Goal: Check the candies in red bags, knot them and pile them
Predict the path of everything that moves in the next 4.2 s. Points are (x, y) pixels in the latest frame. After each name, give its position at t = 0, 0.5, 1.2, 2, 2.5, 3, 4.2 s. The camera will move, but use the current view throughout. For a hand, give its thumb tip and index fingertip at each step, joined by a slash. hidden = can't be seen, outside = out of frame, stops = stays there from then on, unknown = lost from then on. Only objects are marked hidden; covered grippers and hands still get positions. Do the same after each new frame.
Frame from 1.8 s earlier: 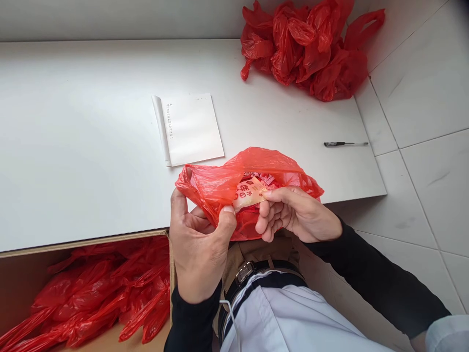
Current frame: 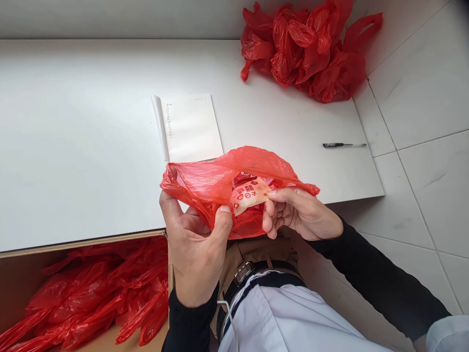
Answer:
red plastic bag of candies: (240, 181) (236, 184) (217, 190) (222, 186) (219, 199) (235, 204) hidden
dark red candy with white circles: hidden hidden (231, 190) (239, 202) (216, 190) (224, 193) hidden
left hand: (231, 203)/(196, 174) (230, 209)/(173, 174) (215, 214)/(147, 183) (226, 213)/(165, 186) (199, 232)/(115, 218) (168, 250)/(149, 242) (252, 232)/(290, 221)
right hand: (268, 192)/(271, 219) (257, 197)/(276, 214) (233, 195)/(227, 186) (248, 209)/(244, 185) (293, 195)/(294, 164) (321, 176)/(312, 159) unknown

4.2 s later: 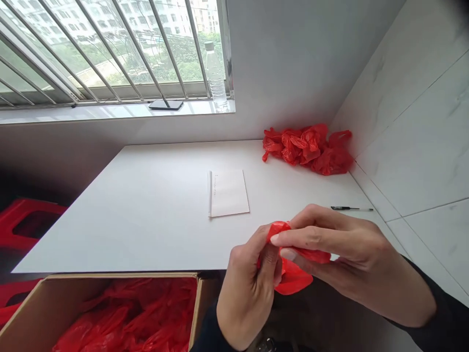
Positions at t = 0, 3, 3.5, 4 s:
red plastic bag of candies: (293, 148) (293, 148) (289, 144) (280, 171)

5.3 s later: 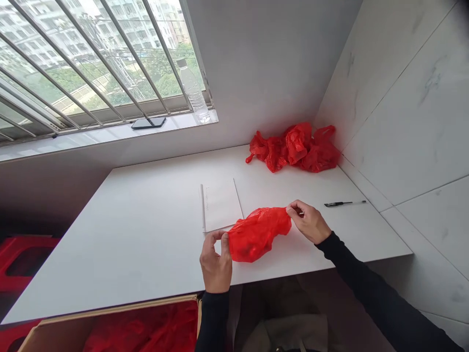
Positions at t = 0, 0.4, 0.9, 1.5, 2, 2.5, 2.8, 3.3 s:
red plastic bag of candies: (256, 234) (261, 236) (262, 244) (258, 251) (255, 254) (253, 256) (255, 254) (256, 250)
left hand: (228, 235)/(230, 234) (231, 236)/(232, 235) (229, 250)/(228, 240) (239, 262)/(231, 255) (230, 252)/(242, 252) (231, 260)/(230, 253) (238, 259)/(235, 255) (250, 252)/(246, 246)
right hand: (286, 210)/(286, 215) (289, 217)/(288, 225) (294, 227)/(294, 223) (276, 253)/(274, 261) (271, 251)/(262, 242) (264, 247)/(269, 255) (263, 259)/(261, 240) (260, 258)/(262, 242)

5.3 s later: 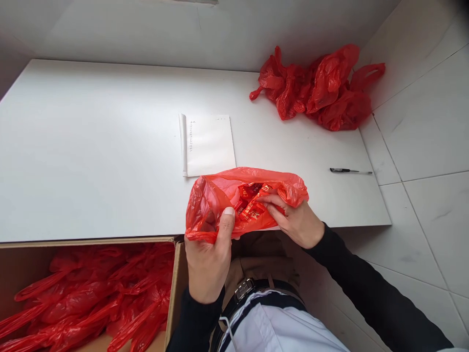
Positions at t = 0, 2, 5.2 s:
left hand: (232, 210)/(228, 202) (231, 230)/(235, 239) (220, 237)/(230, 236)
right hand: (271, 205)/(258, 204) (248, 195)/(247, 189) (249, 211)/(245, 206)

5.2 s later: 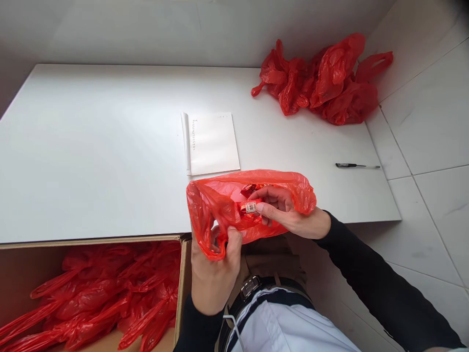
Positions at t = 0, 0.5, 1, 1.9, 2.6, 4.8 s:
red plastic bag of candies: (245, 207) (247, 205) (247, 203) (251, 199) (256, 198) (246, 216)
left hand: (226, 234)/(235, 233) (234, 227)/(239, 216) (234, 221)/(235, 215) (258, 217)/(246, 199) (240, 208)/(221, 183) (225, 247)/(225, 247)
right hand: (254, 207)/(249, 203) (258, 195)/(263, 217) (265, 185)/(272, 225) (256, 215)/(256, 215) (264, 193)/(268, 201) (268, 213)/(260, 188)

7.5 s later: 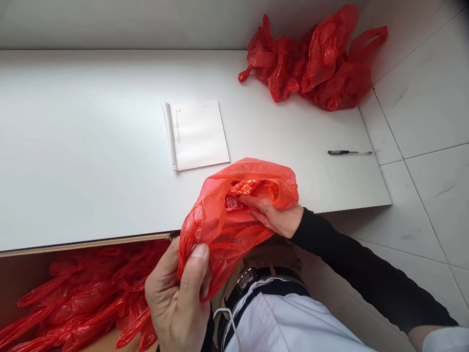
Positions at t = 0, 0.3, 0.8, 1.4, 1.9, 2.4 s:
red candy with white square print: (232, 202) (233, 202) (246, 198) (241, 189) (244, 188) (246, 193)
left hand: (202, 248)/(209, 255) (199, 245)/(195, 277) (197, 242)/(197, 268) (202, 235)/(205, 244) (199, 233)/(198, 260) (200, 231)/(201, 252)
right hand: (251, 210)/(237, 200) (249, 211)/(237, 192) (264, 206)/(251, 193) (268, 191)/(258, 177) (254, 188)/(247, 179) (256, 194)/(248, 182)

